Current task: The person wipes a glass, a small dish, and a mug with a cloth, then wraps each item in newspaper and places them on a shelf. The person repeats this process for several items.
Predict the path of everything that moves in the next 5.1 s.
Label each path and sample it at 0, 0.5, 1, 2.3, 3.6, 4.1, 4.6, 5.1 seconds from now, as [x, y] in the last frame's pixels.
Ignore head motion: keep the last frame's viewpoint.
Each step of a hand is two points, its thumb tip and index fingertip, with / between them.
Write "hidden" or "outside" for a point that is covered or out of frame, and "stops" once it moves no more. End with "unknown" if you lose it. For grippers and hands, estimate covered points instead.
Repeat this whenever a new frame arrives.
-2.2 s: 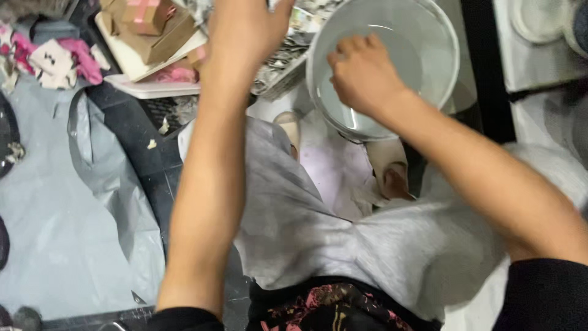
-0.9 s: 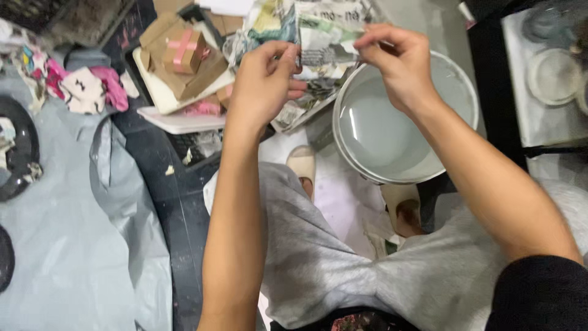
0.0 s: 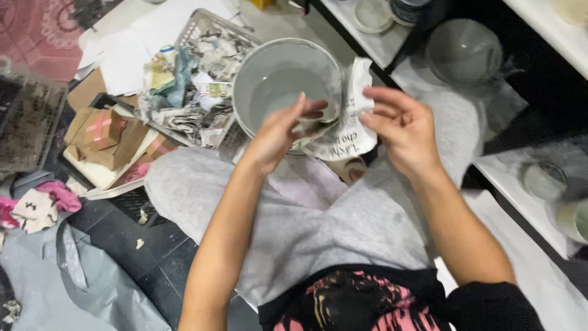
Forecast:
printed newspaper sheet: [345, 120] [419, 143] [418, 179] [418, 152] [407, 171] [410, 152] [403, 155] [401, 171]
small round white dish: [545, 181] [545, 181] [545, 181] [545, 181] [433, 165] [401, 165] [410, 135] [336, 51]
left hand: [302, 101]/[322, 108] [352, 141]/[353, 124] [351, 160]/[360, 153] [365, 178]/[377, 155] [353, 189]/[373, 184] [364, 175]/[368, 131] [358, 160]/[363, 151] [365, 179]/[374, 172]
right hand: [365, 115]/[367, 91] [474, 162]/[477, 153] [501, 188]/[501, 169] [528, 192]/[505, 191] [444, 179]/[438, 194] [412, 178]/[405, 189] [423, 147]/[416, 160] [350, 44]/[356, 52]

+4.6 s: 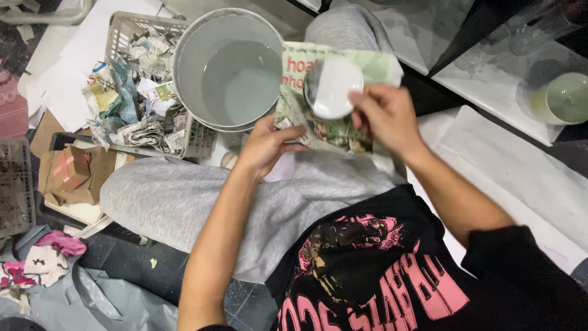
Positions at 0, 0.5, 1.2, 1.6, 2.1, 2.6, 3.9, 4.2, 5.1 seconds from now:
printed newspaper sheet: [342, 109] [344, 126] [344, 115] [348, 124] [330, 92] [313, 74] [285, 89] [305, 108] [277, 114]
small round white dish: [333, 87] [232, 25] [360, 94] [340, 102] [314, 113] hidden hidden hidden hidden
left hand: [299, 131]/[304, 119] [312, 147]/[320, 136] [309, 143]/[313, 118] [332, 135]/[328, 116] [298, 117]/[303, 104] [299, 116]/[299, 100] [297, 120]/[292, 101] [300, 132]/[298, 107] [267, 121]/[274, 110]
right hand: [351, 94]/[350, 110] [246, 13]/[257, 19] [374, 105]/[373, 117] [370, 150]/[359, 139] [355, 167]/[356, 132] [321, 101]/[321, 94] [308, 134]/[301, 99] [312, 127]/[312, 83] [290, 144]/[281, 117]

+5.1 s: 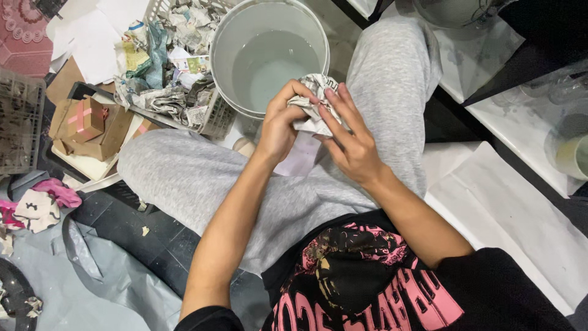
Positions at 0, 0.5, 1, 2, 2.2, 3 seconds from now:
printed newspaper sheet: [314, 104] [318, 108] [332, 108] [411, 156] [446, 161] hidden
left hand: [303, 109]/[314, 99] [319, 107]/[319, 73] [329, 111]/[328, 88] [407, 132]/[417, 127] [445, 117]/[430, 140] [457, 164]/[453, 163]
right hand: [318, 137]/[320, 107] [328, 133]/[323, 123] [337, 116]/[346, 85] [429, 184]/[432, 172] [460, 186]/[477, 174] [578, 125]/[582, 125]

